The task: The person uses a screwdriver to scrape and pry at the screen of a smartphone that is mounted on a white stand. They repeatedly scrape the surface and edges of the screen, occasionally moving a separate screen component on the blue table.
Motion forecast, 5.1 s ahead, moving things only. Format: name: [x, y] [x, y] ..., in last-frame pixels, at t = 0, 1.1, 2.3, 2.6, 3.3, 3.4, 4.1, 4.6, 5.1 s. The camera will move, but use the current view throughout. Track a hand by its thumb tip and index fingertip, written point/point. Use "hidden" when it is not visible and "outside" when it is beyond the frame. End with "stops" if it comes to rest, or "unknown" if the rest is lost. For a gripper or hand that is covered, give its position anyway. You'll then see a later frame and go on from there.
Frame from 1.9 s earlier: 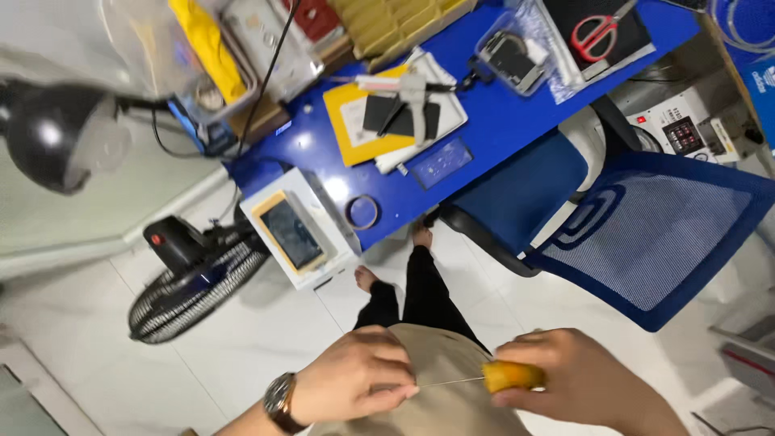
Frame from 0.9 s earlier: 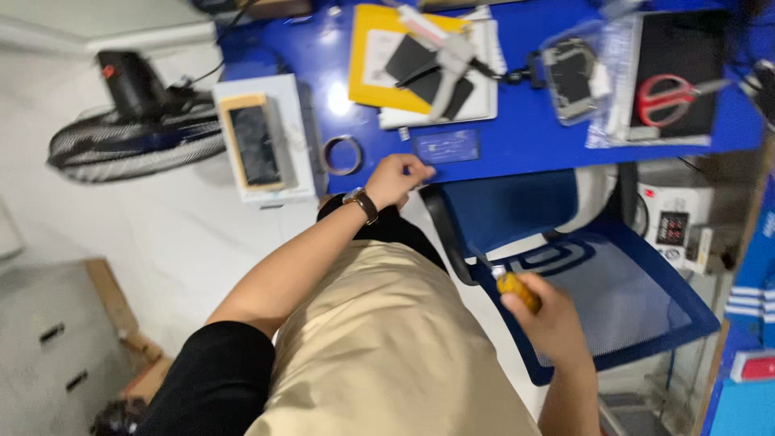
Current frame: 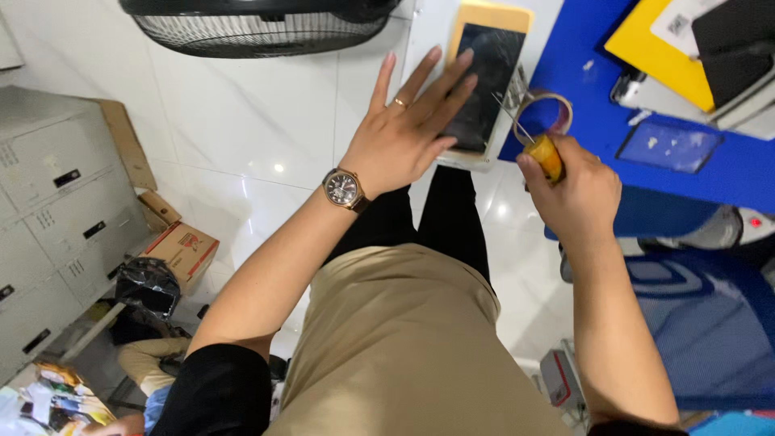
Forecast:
yellow-handled screwdriver: [539, 149] [518, 159] [598, 292] [766, 401] [728, 356] [732, 342] [577, 129] [562, 132] [551, 130]
left hand: [458, 138]/[474, 80] [444, 133]/[460, 80] [529, 257]/[515, 248] [638, 274]/[612, 246] [680, 154]/[668, 145] [711, 162]/[703, 148] [475, 135]/[482, 67] [463, 140]/[474, 73] [466, 139]/[467, 74]
right hand: [526, 159]/[549, 143] [505, 168]/[526, 143] [583, 310]/[593, 289] [750, 401]/[755, 387] [712, 366]/[724, 358] [715, 351]/[724, 342] [565, 140]/[586, 125] [544, 143]/[577, 120] [534, 145]/[565, 117]

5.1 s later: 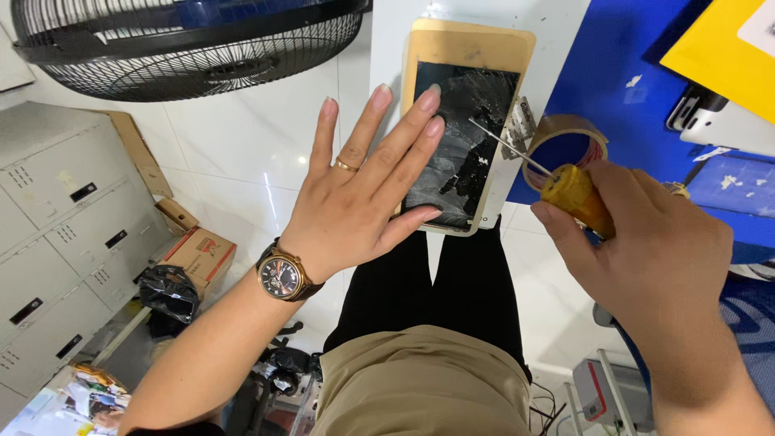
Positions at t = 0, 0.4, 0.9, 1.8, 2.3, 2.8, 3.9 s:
yellow-handled screwdriver: [567, 188] [568, 186] [568, 186] [569, 186] [569, 188] [573, 342] outside
left hand: [445, 206]/[439, 127] [449, 211]/[434, 117] [448, 213]/[433, 119] [445, 211]/[431, 117] [450, 221]/[435, 128] [536, 348]/[511, 343] [679, 182]/[681, 158]
right hand: [541, 209]/[587, 168] [548, 205]/[593, 171] [548, 207]/[595, 161] [549, 206]/[592, 174] [549, 211]/[597, 182] [558, 375]/[584, 314] outside

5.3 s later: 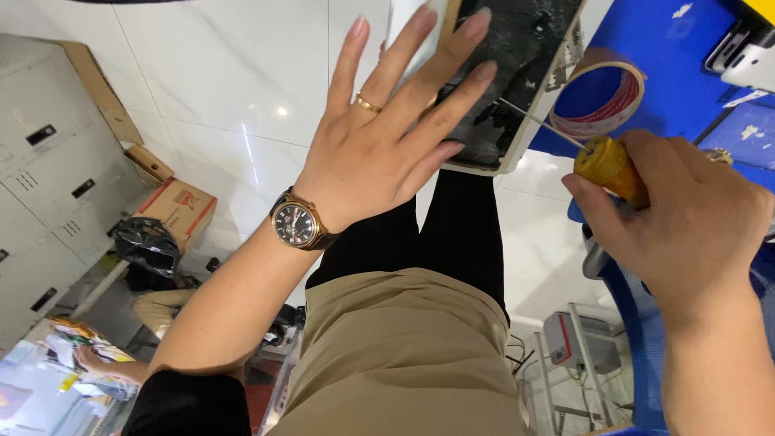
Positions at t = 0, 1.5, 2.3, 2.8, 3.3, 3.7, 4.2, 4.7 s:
yellow-handled screwdriver: [599, 160] [579, 163] [570, 174] [570, 180] [595, 243] outside outside outside
left hand: [460, 124]/[490, 72] [461, 135]/[483, 72] [456, 132]/[482, 70] [459, 130]/[484, 70] [526, 257]/[556, 195] outside outside/[738, 164] [695, 123]/[686, 122]
right hand: [567, 182]/[624, 150] [550, 183]/[611, 159] [544, 195]/[602, 164] [547, 198]/[601, 177] [578, 271]/[604, 224] outside outside outside

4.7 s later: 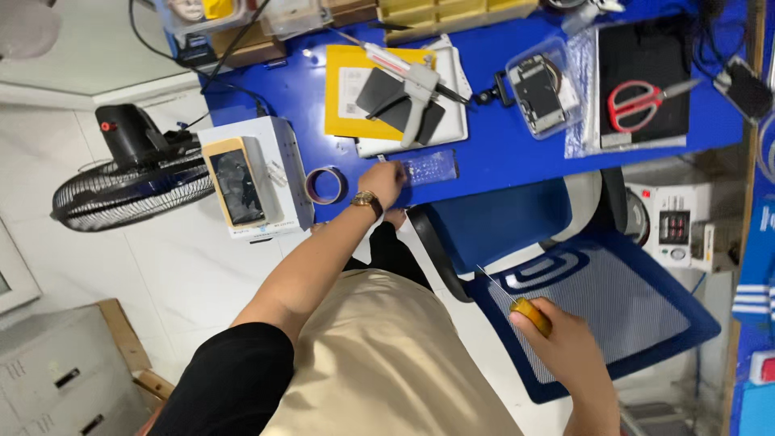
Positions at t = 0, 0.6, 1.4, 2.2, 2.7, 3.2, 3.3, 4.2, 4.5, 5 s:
yellow-handled screwdriver: [523, 309] [386, 232] [293, 194] [296, 190] [289, 189] [295, 189] [293, 188] [290, 195] stops
left hand: [398, 178]/[401, 180] [251, 209]/[239, 198] [247, 208]/[231, 177] [243, 212]/[234, 179] [241, 217]/[235, 182] [242, 218]/[235, 183] [242, 218]/[235, 183] [242, 216]/[232, 182] stops
right hand: [514, 314]/[525, 325] [377, 244]/[391, 231] [280, 195]/[299, 197] [284, 196]/[301, 191] [273, 193]/[301, 189] [282, 193]/[306, 191] [279, 193]/[304, 192] [273, 199]/[302, 196] [273, 205]/[302, 197] [276, 209]/[303, 200]

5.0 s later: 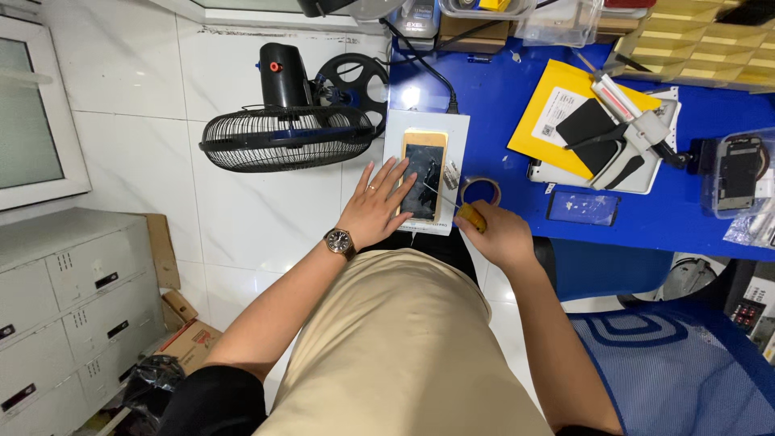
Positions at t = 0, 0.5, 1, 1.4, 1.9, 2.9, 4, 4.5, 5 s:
yellow-handled screwdriver: [466, 212] [463, 217] [474, 263] [548, 320] [654, 360] [658, 353] [644, 351] [641, 336] [690, 341]
left hand: [413, 213]/[418, 175] [414, 212]/[416, 176] [424, 253]/[421, 247] [492, 285]/[486, 283] [573, 220]/[561, 210] [573, 219]/[566, 214] [569, 208]/[561, 212] [625, 239]/[627, 235] [607, 299]/[586, 293]
right hand: [457, 219]/[471, 212] [455, 225]/[468, 217] [464, 274]/[478, 261] [537, 330]/[547, 319] [644, 365]/[648, 362] [647, 360]/[649, 360] [640, 358]/[637, 352] [640, 344]/[638, 338] [686, 354]/[682, 348]

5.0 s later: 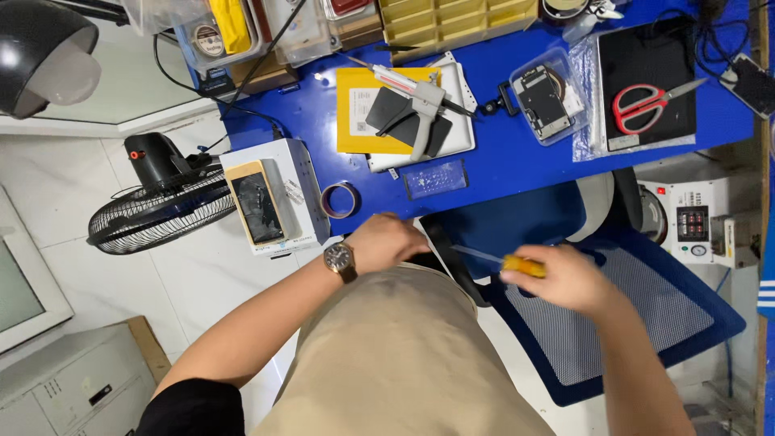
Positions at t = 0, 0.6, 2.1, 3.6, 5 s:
yellow-handled screwdriver: [513, 263] [513, 283] [305, 207] [307, 216] [311, 224]
left hand: [429, 251]/[419, 253] [429, 192]/[446, 175] [270, 233]/[239, 204] [262, 235]/[240, 211] [262, 235]/[241, 211]
right hand: [508, 276]/[515, 272] [503, 290]/[514, 299] [296, 214]/[314, 205] [298, 225]/[320, 217] [300, 233]/[321, 226]

